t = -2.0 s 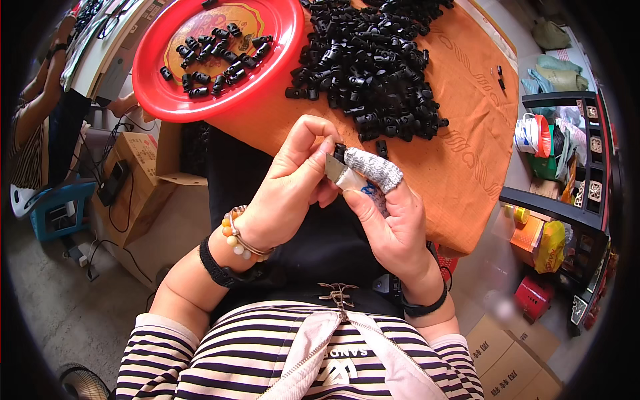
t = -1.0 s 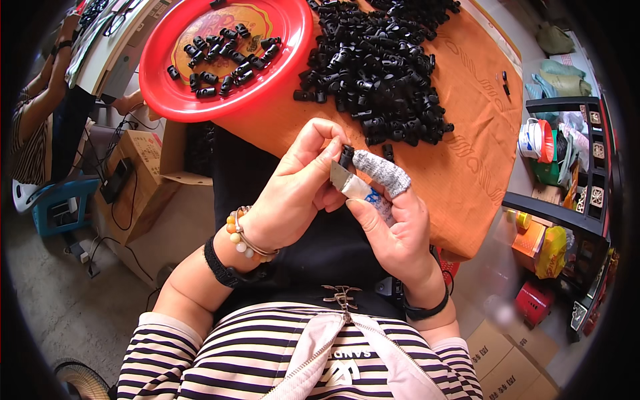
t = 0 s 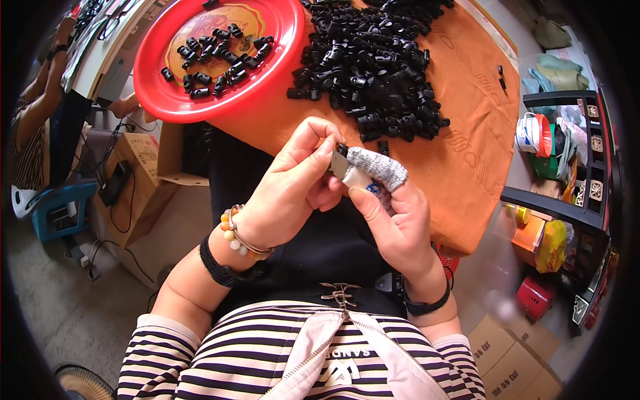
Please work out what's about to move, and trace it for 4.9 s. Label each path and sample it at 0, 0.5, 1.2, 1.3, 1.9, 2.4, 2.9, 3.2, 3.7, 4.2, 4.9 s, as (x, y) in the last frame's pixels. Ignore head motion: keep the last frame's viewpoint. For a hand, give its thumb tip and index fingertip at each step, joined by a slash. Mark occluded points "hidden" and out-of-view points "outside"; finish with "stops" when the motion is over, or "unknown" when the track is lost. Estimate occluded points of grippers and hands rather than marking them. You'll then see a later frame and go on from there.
small knife with wrapped handle: (354, 176) (365, 136) (358, 165) (355, 172) (351, 178) (353, 176) (350, 178) (350, 178) (355, 175) (364, 141) (379, 137)
small black plastic part: (341, 151) (345, 162) (333, 158) (336, 151) (340, 152) (339, 150) (341, 152) (340, 152) (342, 150) (347, 159) (345, 168)
left hand: (330, 140)/(336, 143) (338, 146)/(346, 145) (327, 134)/(336, 141) (326, 134)/(333, 139) (329, 137)/(333, 138) (327, 138)/(331, 139) (328, 138)/(332, 139) (327, 140)/(333, 137) (329, 140)/(334, 141) (339, 143)/(345, 150) (337, 146)/(350, 155)
right hand: (360, 191)/(357, 157) (354, 159)/(363, 112) (361, 178)/(363, 140) (354, 186)/(357, 152) (350, 192)/(352, 157) (351, 189)/(351, 158) (348, 193)/(353, 158) (349, 191)/(353, 158) (352, 190)/(354, 159) (355, 163)/(368, 112) (370, 151)/(367, 113)

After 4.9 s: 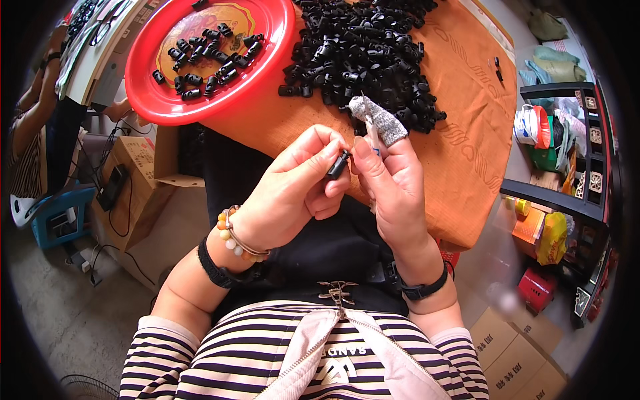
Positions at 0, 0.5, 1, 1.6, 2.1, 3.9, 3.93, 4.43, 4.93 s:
small knife with wrapped handle: (372, 133) (358, 140) (381, 132) (388, 137) (431, 146) (341, 172) (341, 173) (341, 176) (348, 175)
small black plastic part: (338, 166) (335, 172) (347, 155) (355, 172) (189, 70) hidden hidden hidden hidden
small black plastic part: (378, 142) (378, 142) (378, 142) (378, 142) (378, 142) (332, 148) (332, 148) (332, 153) (335, 154)
left hand: (330, 144)/(343, 153) (330, 145)/(345, 155) (336, 149)/(347, 137) (360, 184)/(355, 166) (186, 84)/(194, 64) (317, 134)/(327, 134) (319, 137)/(328, 132) (319, 138)/(325, 140) (324, 139)/(330, 142)
right hand: (363, 148)/(359, 109) (346, 153)/(349, 114) (368, 144)/(364, 115) (379, 145)/(369, 121) (405, 148)/(424, 119) (342, 187)/(353, 139) (341, 187)/(352, 140) (342, 191)/(349, 148) (349, 189)/(356, 143)

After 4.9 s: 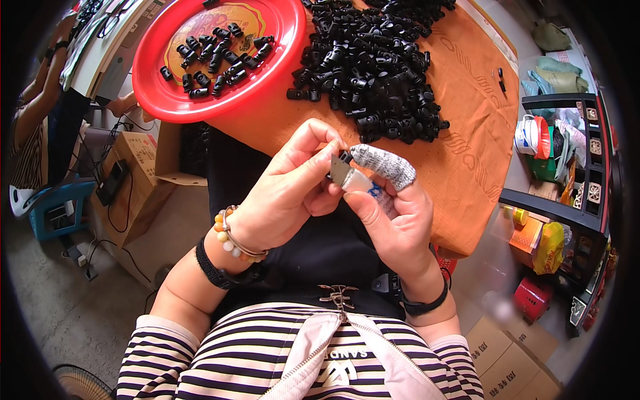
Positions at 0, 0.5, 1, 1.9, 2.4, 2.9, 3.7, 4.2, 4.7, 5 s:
small knife with wrapped handle: (354, 180) (347, 182) (347, 185) (372, 136) (407, 138) (387, 148) (399, 146) (400, 159) (387, 157) (361, 171)
small black plastic part: (343, 159) (341, 158) (340, 160) (341, 171) (285, 121) hidden hidden hidden hidden hidden
small black plastic part: hidden hidden hidden hidden (368, 138) (368, 138) (375, 149) (368, 166) (347, 164) (338, 155)
left hand: (332, 144)/(337, 147) (329, 143)/(334, 146) (328, 146)/(333, 149) (333, 150)/(343, 158) (272, 103)/(290, 103) (188, 82)/(221, 59) (336, 153)/(344, 146) (355, 173)/(357, 153) (334, 153)/(352, 149) (328, 148)/(346, 142)
right hand: (354, 194)/(362, 149) (348, 199)/(359, 154) (349, 201)/(356, 152) (358, 153)/(373, 109) (388, 146)/(402, 114) (370, 157)/(394, 126) (380, 154)/(397, 118) (376, 173)/(396, 120) (375, 172)/(384, 126) (364, 184)/(372, 144)

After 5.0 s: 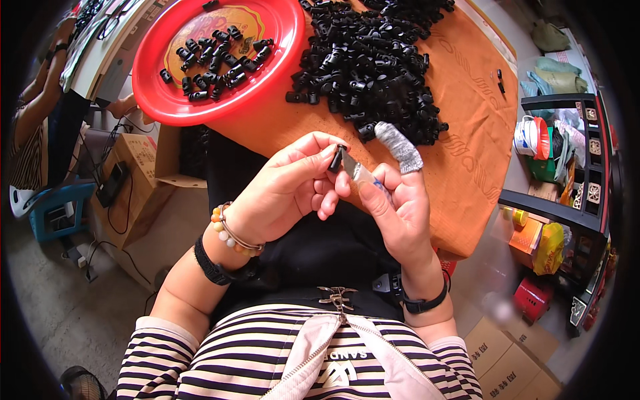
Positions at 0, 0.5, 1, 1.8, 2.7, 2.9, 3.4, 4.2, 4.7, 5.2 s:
small knife with wrapped handle: (360, 174) (352, 180) (351, 181) (350, 180) (350, 181) (349, 182) (349, 182) (373, 152) (372, 145) (350, 176)
small black plastic part: (337, 158) (341, 156) (342, 155) (341, 156) (341, 156) (341, 156) (340, 158) (345, 169) (344, 172) (336, 151)
left hand: (327, 151)/(344, 145) (324, 150)/(341, 145) (325, 155)/(337, 139) (325, 153)/(333, 145) (323, 154)/(331, 143) (322, 154)/(329, 144) (321, 158)/(329, 144) (332, 154)/(345, 156) (334, 156)/(347, 158) (319, 143)/(332, 140)
right hand: (363, 186)/(371, 146) (352, 192)/(361, 155) (350, 193)/(357, 158) (353, 193)/(356, 160) (351, 194)/(355, 159) (350, 196)/(353, 162) (352, 195)/(353, 165) (369, 170)/(377, 121) (362, 158)/(370, 118) (348, 190)/(353, 153)

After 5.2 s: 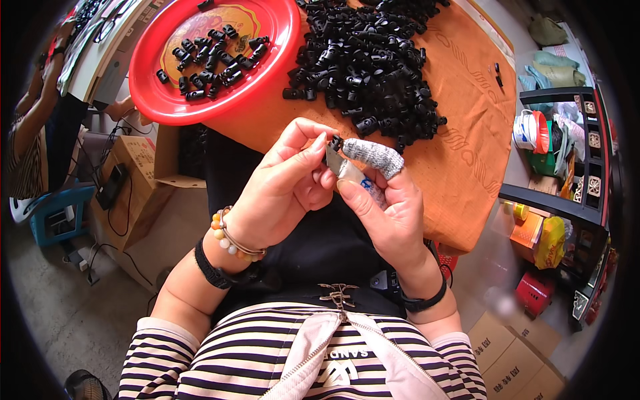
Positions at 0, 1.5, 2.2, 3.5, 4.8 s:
small knife with wrapped handle: (349, 171) (367, 146) (401, 140) (382, 165) (343, 178)
small black plastic part: (334, 146) (335, 154) (297, 117) hidden hidden
small black plastic part: hidden hidden hidden (358, 169) (331, 150)
left hand: (317, 138)/(330, 135) (322, 145)/(334, 140) (282, 117)/(296, 101) (346, 158)/(363, 153) (318, 131)/(331, 141)
right hand: (347, 185)/(352, 148) (365, 161)/(367, 122) (384, 145)/(400, 113) (365, 180)/(374, 144) (344, 193)/(353, 147)

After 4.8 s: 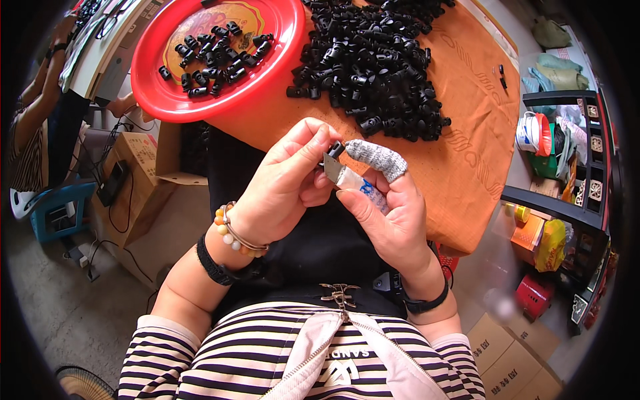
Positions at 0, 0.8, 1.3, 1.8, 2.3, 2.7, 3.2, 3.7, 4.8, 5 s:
small knife with wrapped handle: (347, 178) (353, 174) (355, 173) (356, 172) (357, 139) (376, 136) (415, 138) (373, 122) (375, 157) (348, 170)
small black plastic part: (335, 150) (330, 162) (337, 155) (328, 161) (337, 176) (331, 160) hidden hidden hidden hidden
small black plastic part: (371, 126) (371, 126) (371, 126) (371, 126) (371, 126) (371, 126) (371, 126) hidden (330, 144) (333, 143)
left hand: (322, 130)/(335, 141) (326, 138)/(332, 146) (327, 138)/(332, 146) (326, 136)/(334, 142) (338, 147)/(350, 155) (325, 140)/(334, 149) (187, 80)/(201, 47) (322, 143)/(314, 146) (316, 132)/(338, 133) (317, 130)/(337, 127)

